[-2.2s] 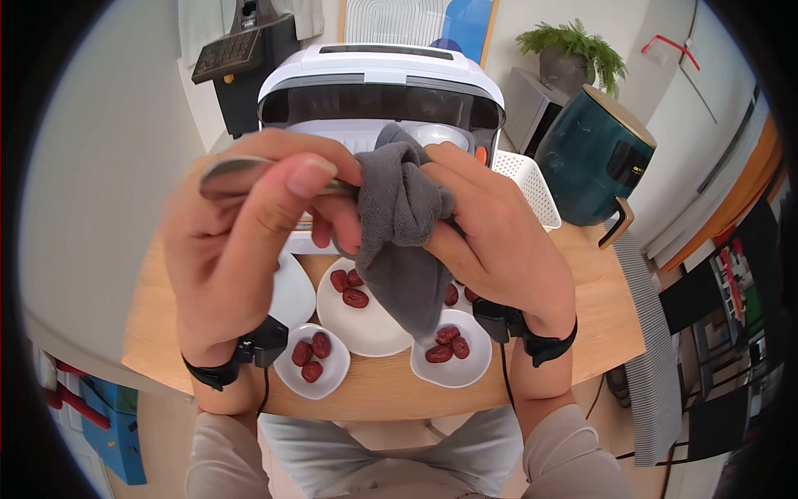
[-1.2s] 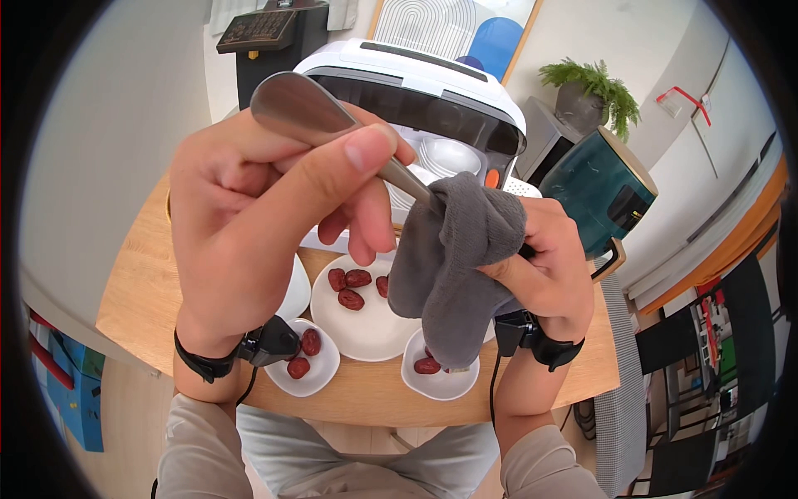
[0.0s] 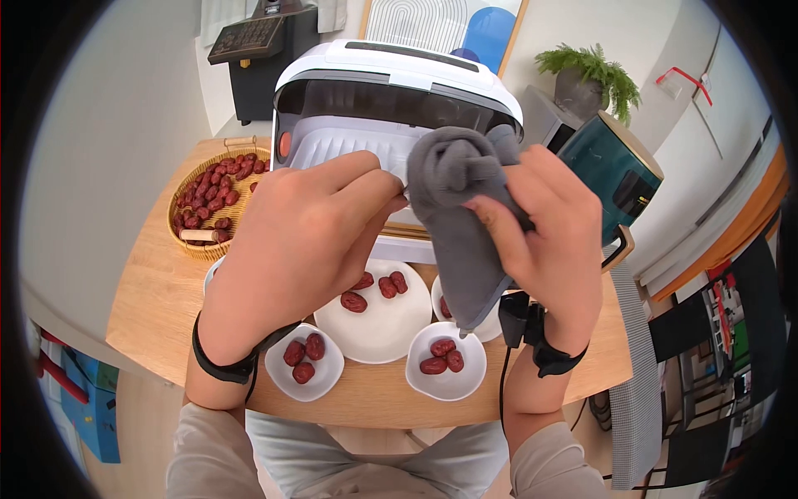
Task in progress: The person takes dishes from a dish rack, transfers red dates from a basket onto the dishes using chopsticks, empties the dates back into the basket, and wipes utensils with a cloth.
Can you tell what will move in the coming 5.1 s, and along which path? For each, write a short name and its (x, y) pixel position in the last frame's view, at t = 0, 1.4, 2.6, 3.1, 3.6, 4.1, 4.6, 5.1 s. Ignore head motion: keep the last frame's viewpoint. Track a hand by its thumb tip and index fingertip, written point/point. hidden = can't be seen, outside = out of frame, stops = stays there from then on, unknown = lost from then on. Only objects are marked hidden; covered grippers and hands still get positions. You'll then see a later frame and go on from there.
metal fork: (404, 192) (343, 140) (385, 173) (400, 224) (414, 238) stops
gray cloth: (464, 212) (450, 230) (628, 232) (620, 245) (630, 263) (646, 292) (655, 281) (655, 288)
pale blue square plate: (231, 284) (231, 284) (231, 284) (231, 284) (231, 284) (260, 295) (237, 297) (192, 251)
left hand: (376, 203)/(380, 194) (325, 134)/(339, 122) (376, 185)/(369, 183) (390, 222)/(393, 206) (362, 206)/(373, 183) (233, 327)/(210, 311) (194, 318)/(195, 303) (145, 276)/(152, 267)
right hand: (481, 198)/(517, 201) (465, 235)/(477, 204) (704, 215)/(708, 194) (705, 223)/(704, 204) (697, 217)/(689, 202) (738, 266)/(713, 243) (746, 261)/(714, 258) (751, 265)/(715, 268)

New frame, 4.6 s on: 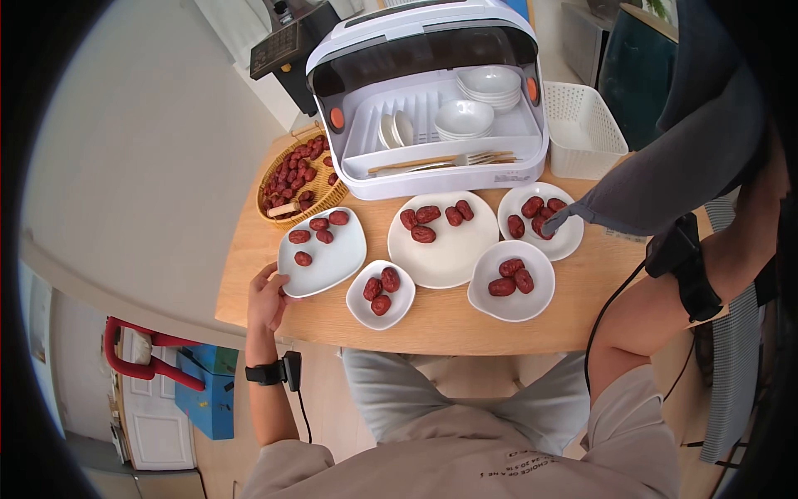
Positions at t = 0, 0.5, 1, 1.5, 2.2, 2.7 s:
gray cloth: (688, 143) (687, 149) (705, 157) (692, 155) (698, 155) (700, 153)
pale blue square plate: (322, 252) (275, 221) (266, 188) (288, 230) (256, 188) (269, 168)
left hand: (285, 276)/(287, 264) (238, 250)/(244, 242) (229, 212)/(254, 212) (243, 242)/(252, 244) (229, 215)/(260, 213) (243, 197)/(266, 202)

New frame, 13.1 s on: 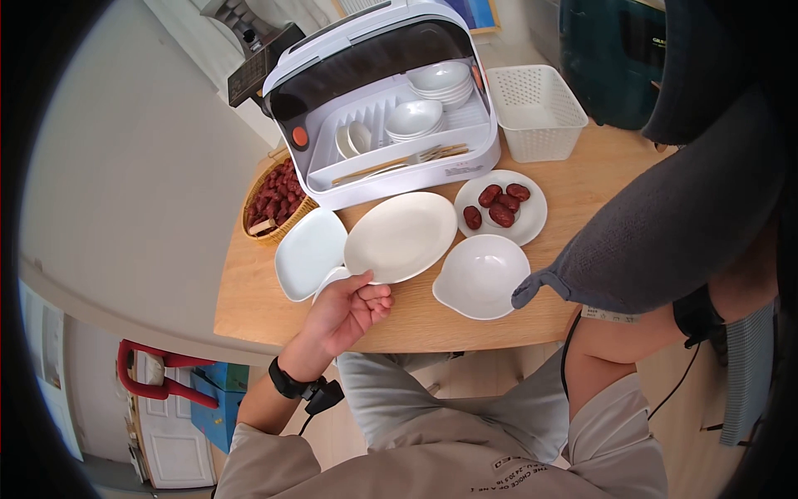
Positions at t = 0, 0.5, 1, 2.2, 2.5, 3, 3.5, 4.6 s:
gray cloth: (673, 193) (673, 201) (672, 160) (621, 179) stops
small white saucer: (500, 208) (500, 208) (500, 208) (491, 207) (499, 206) (517, 188) (274, 201) (473, 174)
left hand: (366, 270)/(378, 282) (386, 262)/(408, 273) (391, 267)/(424, 274) (217, 242)/(227, 233) (219, 238)/(230, 232) (223, 233)/(232, 228) (223, 231)/(231, 230) (214, 233)/(238, 248)

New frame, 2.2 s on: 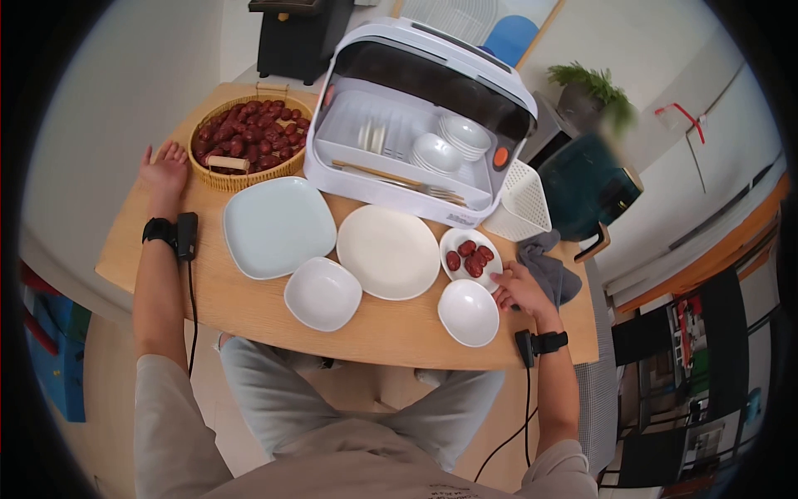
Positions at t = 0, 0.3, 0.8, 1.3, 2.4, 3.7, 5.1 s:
small white saucer: (470, 258) (473, 259) (505, 256) (306, 151) (504, 239) (470, 260) (466, 262)
left hand: (149, 148)/(166, 144) (153, 144)/(170, 143) (161, 140)/(174, 141) (163, 138)/(174, 142) (170, 136)/(192, 173) (212, 168)/(224, 217) (352, 367)/(339, 344)
right hand: (494, 273)/(496, 278) (499, 273)/(493, 275) (534, 267)/(524, 267) (355, 150)/(348, 159) (542, 250)/(531, 257) (503, 260)/(501, 282) (501, 253)/(497, 270)

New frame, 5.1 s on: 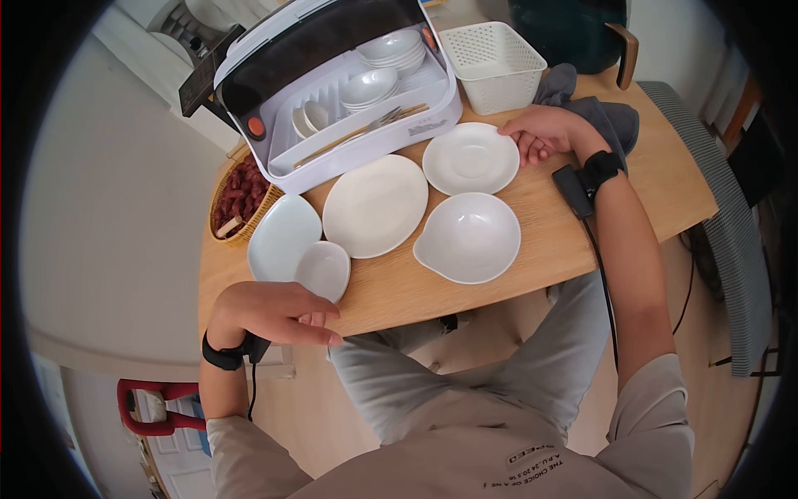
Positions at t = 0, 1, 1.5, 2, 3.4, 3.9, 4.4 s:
metal fork: (368, 128) (368, 128) (362, 138) (360, 140) (359, 138) (353, 138) (353, 134)
left hand: (331, 344)/(333, 323) (329, 175)/(319, 154) (310, 176)/(314, 153) (311, 172)/(306, 163) (326, 175)/(305, 163) (330, 169)/(309, 159) (334, 171)/(315, 158)
right hand: (499, 130)/(512, 152) (413, 116)/(412, 119) (410, 132)/(413, 126) (405, 128)/(406, 127) (411, 135)/(408, 126) (398, 143)/(402, 118) (398, 141)/(396, 117)

